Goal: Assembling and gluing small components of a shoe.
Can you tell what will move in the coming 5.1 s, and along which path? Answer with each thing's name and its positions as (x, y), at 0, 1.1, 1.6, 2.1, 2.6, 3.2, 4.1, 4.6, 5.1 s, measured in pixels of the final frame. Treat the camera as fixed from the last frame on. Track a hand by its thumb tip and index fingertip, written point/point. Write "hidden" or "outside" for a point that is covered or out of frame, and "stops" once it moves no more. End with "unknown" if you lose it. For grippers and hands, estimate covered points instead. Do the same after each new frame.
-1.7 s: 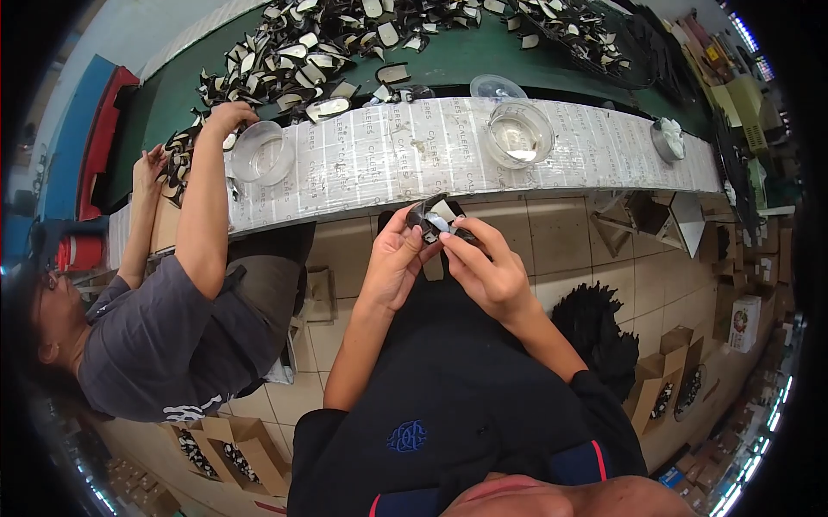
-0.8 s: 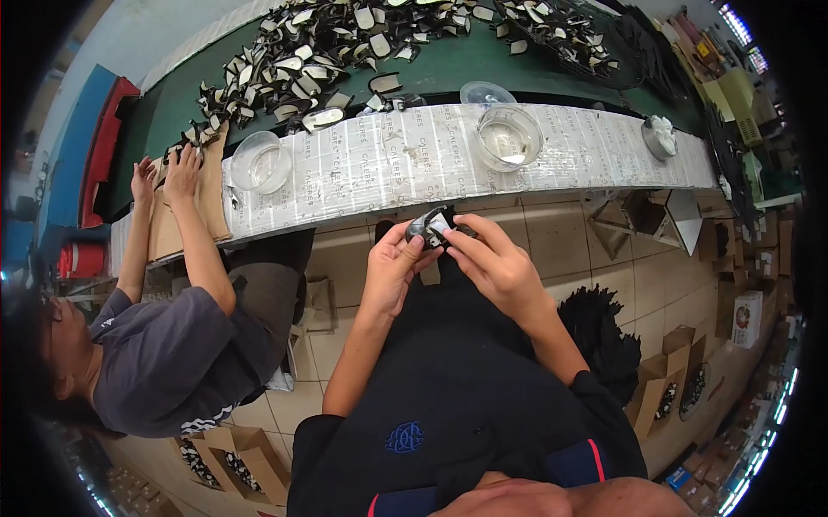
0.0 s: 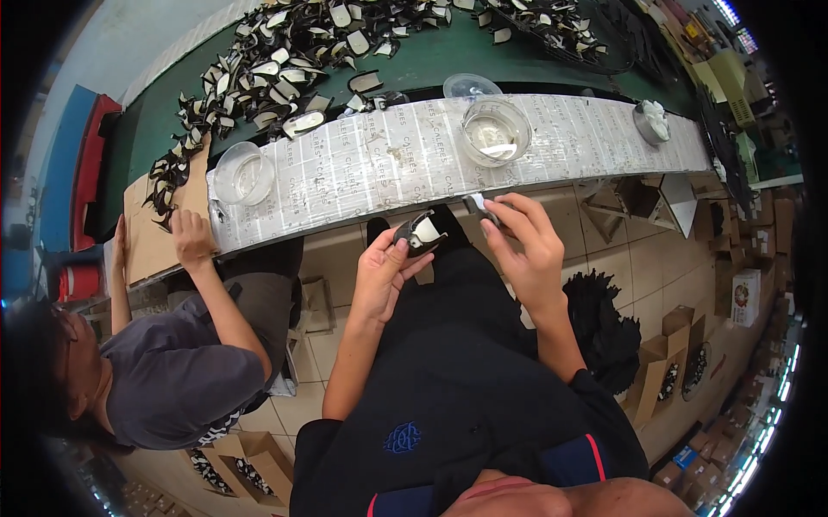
small metal tool with white pad: (481, 208) (471, 210) (455, 219) (510, 186) (526, 203) (469, 234) (525, 244) (511, 237) (495, 233)
black shoe heel with white inside: (420, 233) (418, 229) (418, 227) (429, 199) (450, 183) (435, 210) hidden hidden hidden
black shoe heel with white inside: (365, 83) (365, 83) (365, 83) (365, 83) (365, 83) (365, 83) (365, 83) (376, 114) (388, 150)
left hand: (404, 240)/(415, 228) (398, 231)/(415, 223) (397, 231)/(413, 222) (409, 209)/(420, 194) (438, 195)/(444, 179) (427, 226)/(427, 205) (395, 24)/(387, 19) (364, 78)/(358, 87) (386, 157)/(375, 139)
right hand: (486, 225)/(489, 206) (476, 232)/(478, 210) (461, 238)/(465, 218) (516, 209)/(526, 188) (528, 233)/(547, 216) (479, 259)/(488, 237) (539, 253)/(541, 242) (521, 242)/(522, 232) (510, 235)/(508, 225)

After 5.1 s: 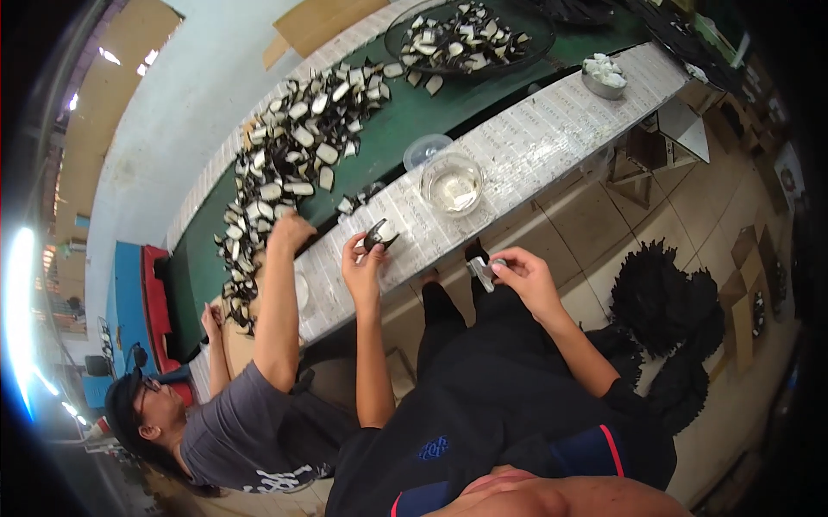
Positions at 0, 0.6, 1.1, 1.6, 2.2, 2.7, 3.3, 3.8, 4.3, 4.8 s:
small metal tool with white pad: (483, 271) (432, 299) (433, 301) (434, 304) (435, 303) (431, 296) (441, 277) (433, 299) (442, 282) (471, 259)
black shoe heel with white inside: (378, 238) (418, 297) stops
left hand: (379, 244)/(366, 232) (414, 306)/(415, 294) (421, 308)/(421, 296) (421, 308)/(423, 295) (421, 309)/(423, 296) (424, 308)/(424, 297) (419, 307)/(422, 298) (417, 307)/(422, 301) (415, 306)/(422, 300) (406, 307)/(418, 300)
right hand: (496, 268)/(492, 259) (447, 308)/(441, 294) (449, 318)/(438, 304) (448, 322)/(436, 309) (452, 314)/(443, 301) (447, 310)/(436, 297) (457, 292)/(449, 277) (448, 312)/(442, 295) (457, 294)/(451, 279) (485, 266)/(484, 250)

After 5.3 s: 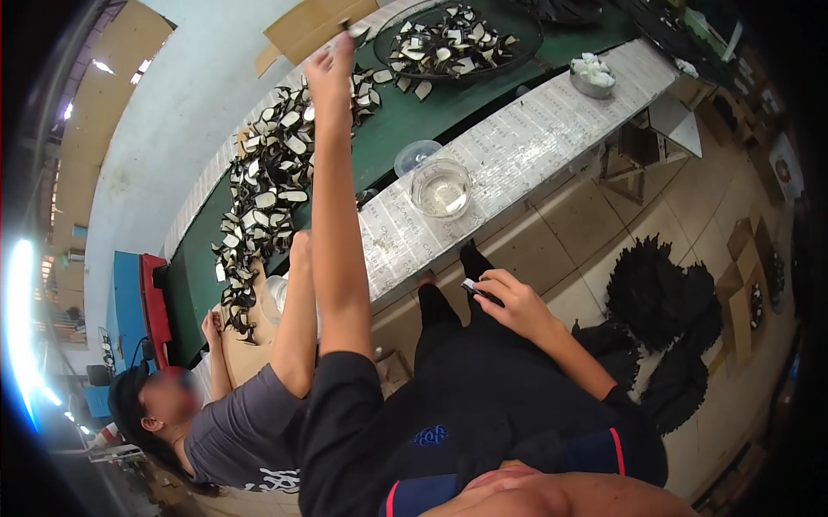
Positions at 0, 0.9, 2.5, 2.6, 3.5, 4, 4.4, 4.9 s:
small metal tool with white pad: (474, 287) (486, 270) (436, 287) (435, 289) (433, 299) (437, 298) (431, 296) (433, 282)
black shoe heel with white inside: (363, 204) (377, 206) (413, 295) stops
left hand: (353, 45)/(345, 50) (374, 212)/(369, 208) (419, 305)/(415, 287) (421, 305)/(420, 288) unknown
right hand: (484, 299)/(484, 285) (494, 281)/(494, 267) (451, 297)/(445, 284) (448, 307)/(442, 293) (444, 317)/(435, 304) (452, 307)/(447, 293) (446, 307)/(437, 296) (448, 294)/(440, 281)

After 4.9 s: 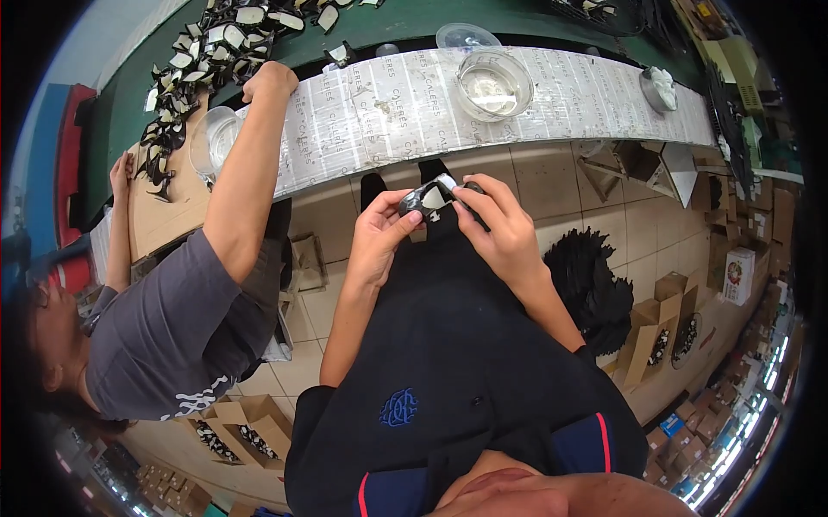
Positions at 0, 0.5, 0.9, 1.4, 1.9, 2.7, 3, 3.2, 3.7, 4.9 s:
small metal tool with white pad: (450, 187) (457, 190) (441, 204) (472, 186) (466, 185) (547, 64) (537, 60) (543, 65) (535, 60) (536, 62)
black shoe heel with white inside: (424, 200) (422, 198) (418, 200) (423, 198) (422, 196) (366, 203) outside hidden hidden hidden
black shoe heel with white inside: hidden hidden hidden hidden hidden hidden hidden hidden outside (376, 87)
left hand: (418, 214)/(415, 193) (408, 208)/(411, 193) (404, 206)/(409, 193) (401, 206)/(408, 193) (401, 204)/(408, 191) (368, 208)/(381, 178) (362, 6)/(373, 0) outside (339, 0)/outside (369, 87)/(360, 73)
right hand: (462, 209)/(463, 190) (471, 210)/(475, 190) (451, 226)/(454, 206) (480, 207)/(488, 189) (478, 206)/(484, 187) (564, 67)/(558, 63) (554, 64)/(549, 61) (559, 67)/(553, 64) (550, 62)/(544, 60) (552, 61)/(547, 58)

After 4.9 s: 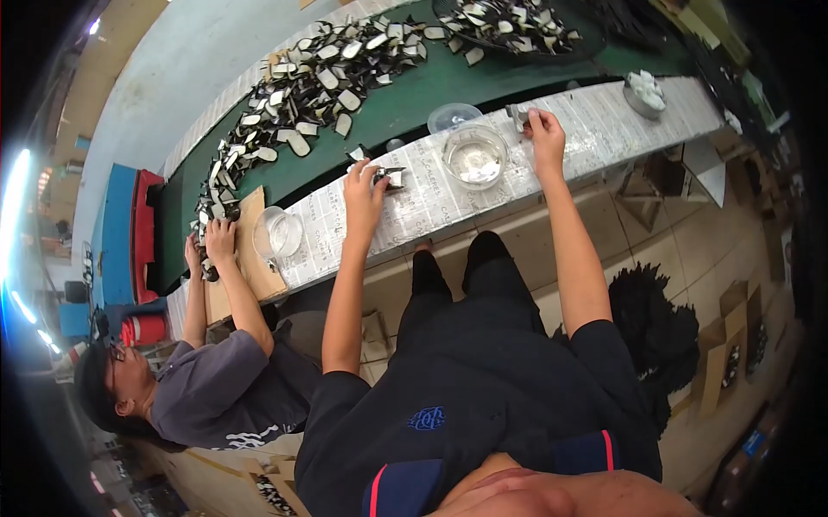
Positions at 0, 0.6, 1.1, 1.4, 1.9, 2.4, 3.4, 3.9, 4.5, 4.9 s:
small metal tool with white pad: (519, 119) (535, 169) (437, 269) (436, 275) (437, 279) (433, 266) (434, 266) (453, 247) (518, 117) (515, 119)
black shoe heel with white inside: (389, 178) (403, 245) (430, 264) (428, 265) (429, 266) (426, 265) (426, 266) (427, 266) (392, 220) hidden
left hand: (384, 179)/(375, 169) (395, 255)/(393, 239) (425, 278)/(420, 257) (423, 278)/(419, 259) (421, 278)/(418, 260) (423, 277)/(419, 259) (414, 275)/(418, 264) (412, 275)/(417, 264) (375, 235)/(378, 224) (371, 39)/(371, 38)
right hand: (531, 113)/(528, 112) (546, 175)/(546, 166) (447, 290)/(444, 276) (445, 295)/(439, 282) (452, 292)/(451, 277) (450, 283)/(443, 269) (446, 278)/(444, 263) (464, 263)/(465, 247) (532, 116)/(530, 115) (528, 117)/(526, 116)

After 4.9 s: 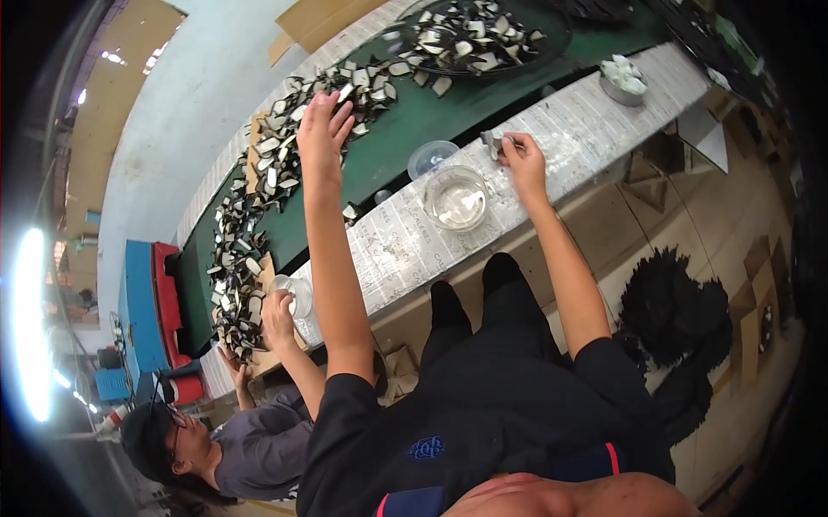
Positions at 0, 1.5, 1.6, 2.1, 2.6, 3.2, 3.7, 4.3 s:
small metal tool with white pad: (494, 143) (494, 142) (506, 140) (490, 150) (493, 153) (500, 150) (506, 155) (531, 166)
black shoe heel with white inside: (349, 212) (373, 250) stops
left hand: (327, 104)/(331, 98) (377, 241)/(366, 234) (366, 236)/(358, 230) (341, 212)/(338, 215) (330, 196)/(329, 196) (327, 208)/(327, 204) (340, 200)/(338, 202) (348, 230)/(347, 231)
right hand: (506, 140)/(505, 137) (515, 131)/(511, 130) (518, 130)/(514, 129) (505, 142)/(501, 140) (508, 144)/(504, 142) (515, 143)/(510, 140) (522, 148)/(517, 144) (543, 158)/(539, 153)

